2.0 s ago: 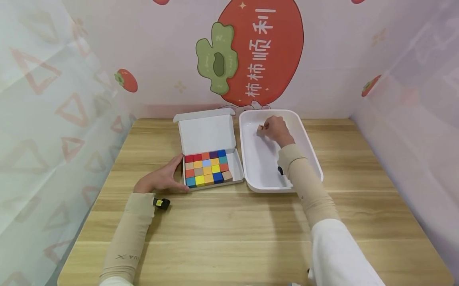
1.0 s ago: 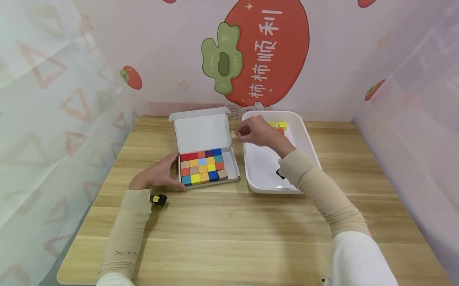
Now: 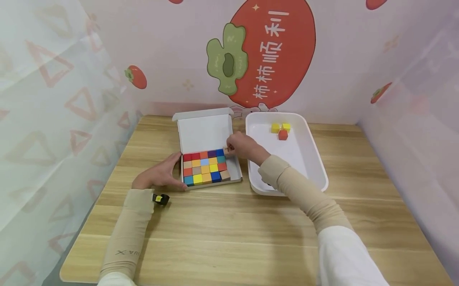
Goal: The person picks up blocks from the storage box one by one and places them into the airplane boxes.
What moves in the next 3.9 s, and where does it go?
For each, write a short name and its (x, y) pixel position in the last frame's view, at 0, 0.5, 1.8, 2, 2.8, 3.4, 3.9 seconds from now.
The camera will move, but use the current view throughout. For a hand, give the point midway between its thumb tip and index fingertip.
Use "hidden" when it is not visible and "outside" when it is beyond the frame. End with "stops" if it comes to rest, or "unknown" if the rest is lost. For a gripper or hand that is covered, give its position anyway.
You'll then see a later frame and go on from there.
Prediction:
red-orange block: (283, 135) (283, 135) (283, 135) (284, 136) (275, 131) (247, 140) (231, 154)
right hand: (227, 153) (227, 153) (285, 129) (285, 132) (277, 132) (247, 142) (231, 155)

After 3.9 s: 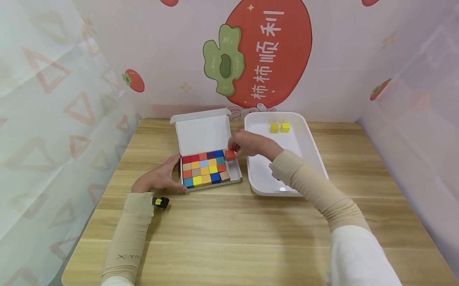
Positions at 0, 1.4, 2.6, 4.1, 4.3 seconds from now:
yellow block: (285, 127) hidden (286, 126) (237, 164) (233, 165)
right hand: (230, 156) (260, 134) (287, 126) (239, 166) (234, 167)

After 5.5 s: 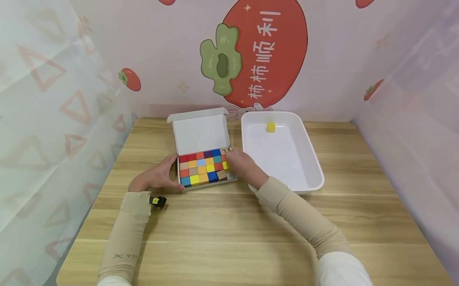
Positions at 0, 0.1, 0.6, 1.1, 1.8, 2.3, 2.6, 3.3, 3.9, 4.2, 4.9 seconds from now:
yellow block: (271, 127) (271, 127) (271, 127) (271, 127) (270, 127) (270, 122) (264, 120) (251, 142) (236, 162) (231, 166) (228, 171)
right hand: (227, 164) (226, 165) (257, 133) (274, 124) (272, 127) (271, 123) (265, 120) (254, 143) (238, 163) (232, 167) (230, 172)

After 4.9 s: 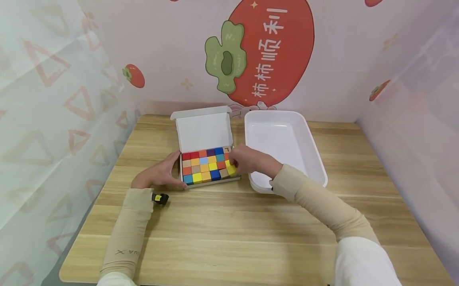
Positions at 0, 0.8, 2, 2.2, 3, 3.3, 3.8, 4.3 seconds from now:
white cardboard box with open lid: (206, 149) (206, 149) (206, 149) (206, 149) (207, 148) (207, 144) (207, 133) (208, 127)
left hand: (185, 166) (186, 167) (186, 168) (186, 168) (187, 166) (189, 161) (191, 148) (192, 141)
right hand: (233, 171) (229, 168) (305, 167) stops

